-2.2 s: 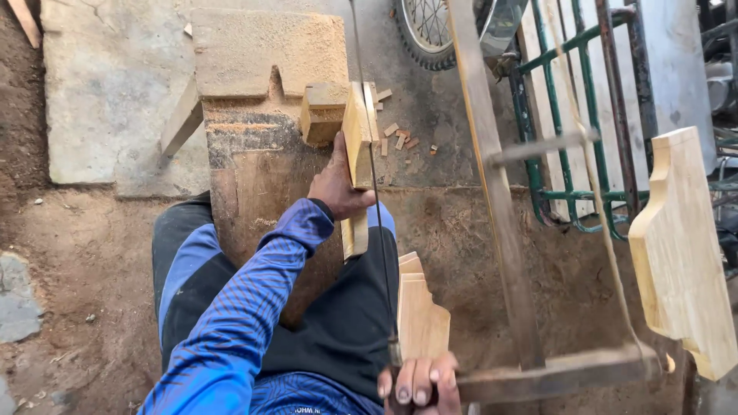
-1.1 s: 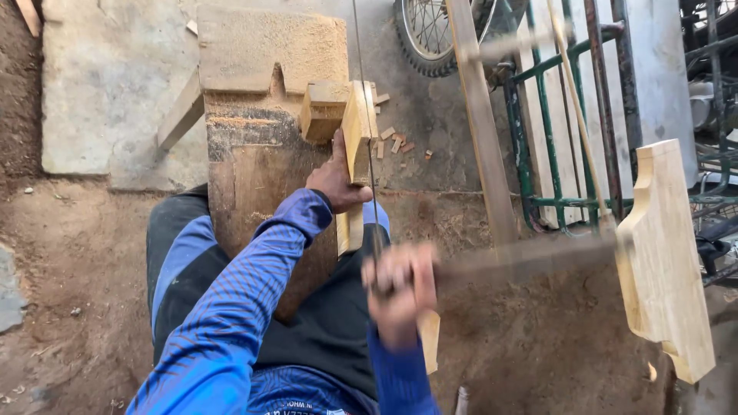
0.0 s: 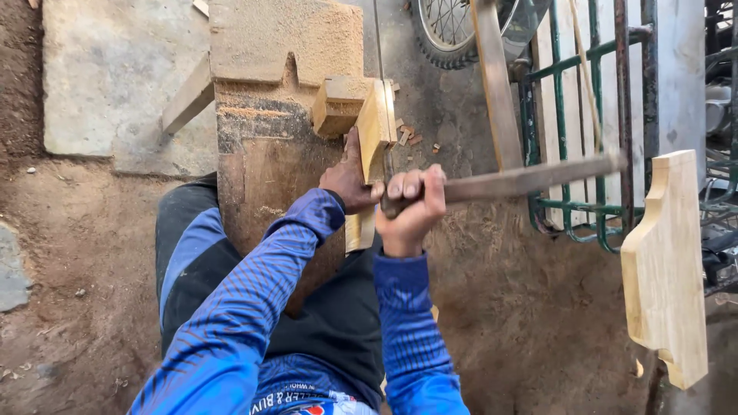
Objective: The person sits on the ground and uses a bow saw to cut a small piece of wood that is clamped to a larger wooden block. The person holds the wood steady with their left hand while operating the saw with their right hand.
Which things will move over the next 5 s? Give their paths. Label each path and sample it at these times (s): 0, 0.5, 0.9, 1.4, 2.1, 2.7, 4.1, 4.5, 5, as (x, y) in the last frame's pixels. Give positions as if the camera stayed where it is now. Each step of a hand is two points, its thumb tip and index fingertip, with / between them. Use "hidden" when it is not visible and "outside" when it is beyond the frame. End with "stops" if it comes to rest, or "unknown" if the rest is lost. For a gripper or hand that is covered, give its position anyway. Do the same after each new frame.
wooden bow saw: (491, 58) (491, 71) (504, 140) (510, 167) (477, 77) (467, 65) (493, 140) (480, 76) (466, 62)
right hand: (437, 166)/(425, 186) (450, 182)/(435, 199) (479, 320)/(462, 335) (497, 369)/(469, 376) (463, 199)/(446, 230) (458, 161)/(440, 191) (472, 319)/(451, 333) (452, 174)/(427, 195) (467, 163)/(440, 182)

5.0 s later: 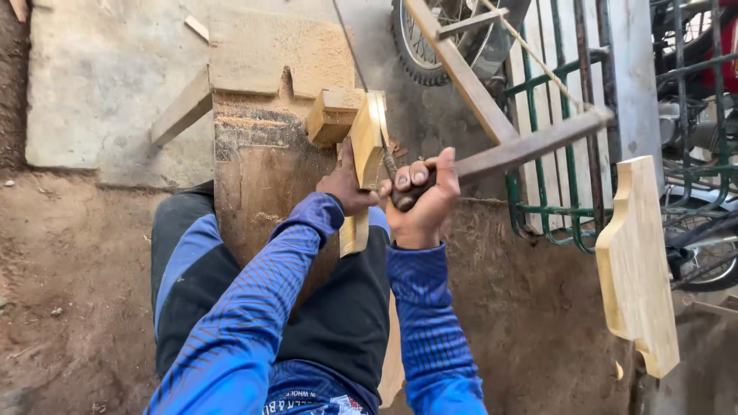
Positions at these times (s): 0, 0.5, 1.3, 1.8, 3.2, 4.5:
wooden bow saw: (455, 63) (481, 121) (486, 94) (480, 90) (490, 158) (454, 86)
right hand: (457, 153)/(433, 171) (464, 283)/(447, 295) (441, 190)/(421, 206) (432, 187)/(415, 201) (475, 325)/(460, 342) (462, 186)/(443, 205)

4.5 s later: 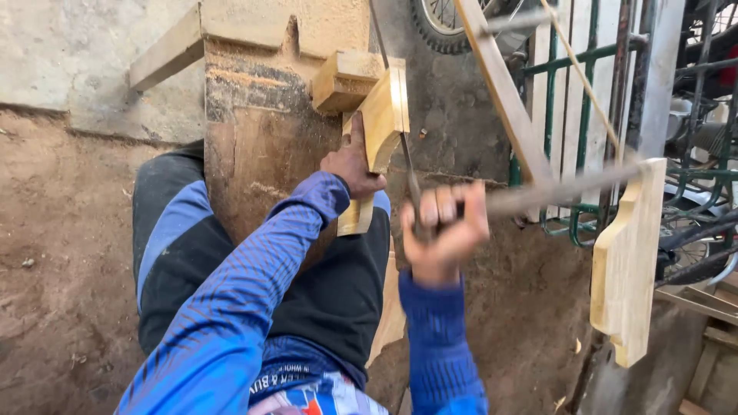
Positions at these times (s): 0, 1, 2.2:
wooden bow saw: (496, 71) (505, 97) (512, 79)
right hand: (485, 185)/(463, 204) (498, 233)/(470, 255) (449, 194)/(431, 206)

